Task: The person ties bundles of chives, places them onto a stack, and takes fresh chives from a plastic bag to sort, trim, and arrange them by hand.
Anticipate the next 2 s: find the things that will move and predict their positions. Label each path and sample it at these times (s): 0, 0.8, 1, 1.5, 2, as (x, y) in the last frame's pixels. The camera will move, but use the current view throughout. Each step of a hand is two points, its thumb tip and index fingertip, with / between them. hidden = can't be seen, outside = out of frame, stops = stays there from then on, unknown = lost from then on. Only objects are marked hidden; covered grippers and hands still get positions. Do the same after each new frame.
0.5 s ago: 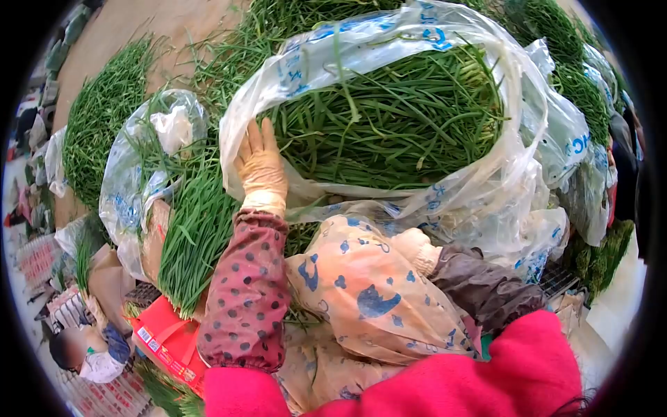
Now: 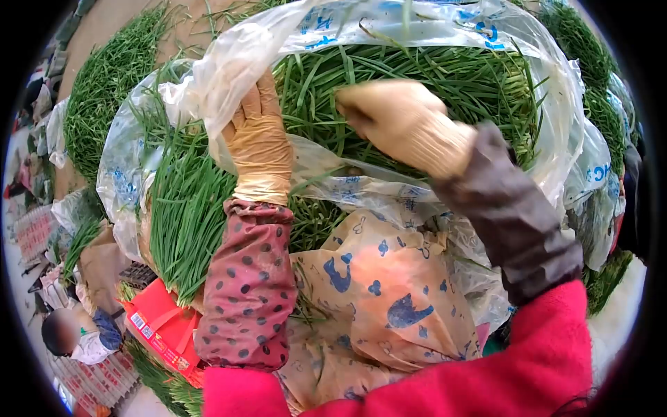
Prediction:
large clear plastic bag with blue print: (401, 104) (391, 79) (383, 85) (381, 91) (376, 95)
bunch of fresh chives: hidden hidden hidden (290, 99) (319, 79)
left hand: (272, 119)/(264, 63) (268, 108)/(266, 62) (270, 113)/(267, 68) (261, 120)/(258, 77) (289, 108)/(279, 87)
right hand: (359, 121)/(351, 113) (439, 116)/(431, 100) (423, 120)/(413, 101) (293, 100)/(285, 88) (337, 90)/(305, 48)

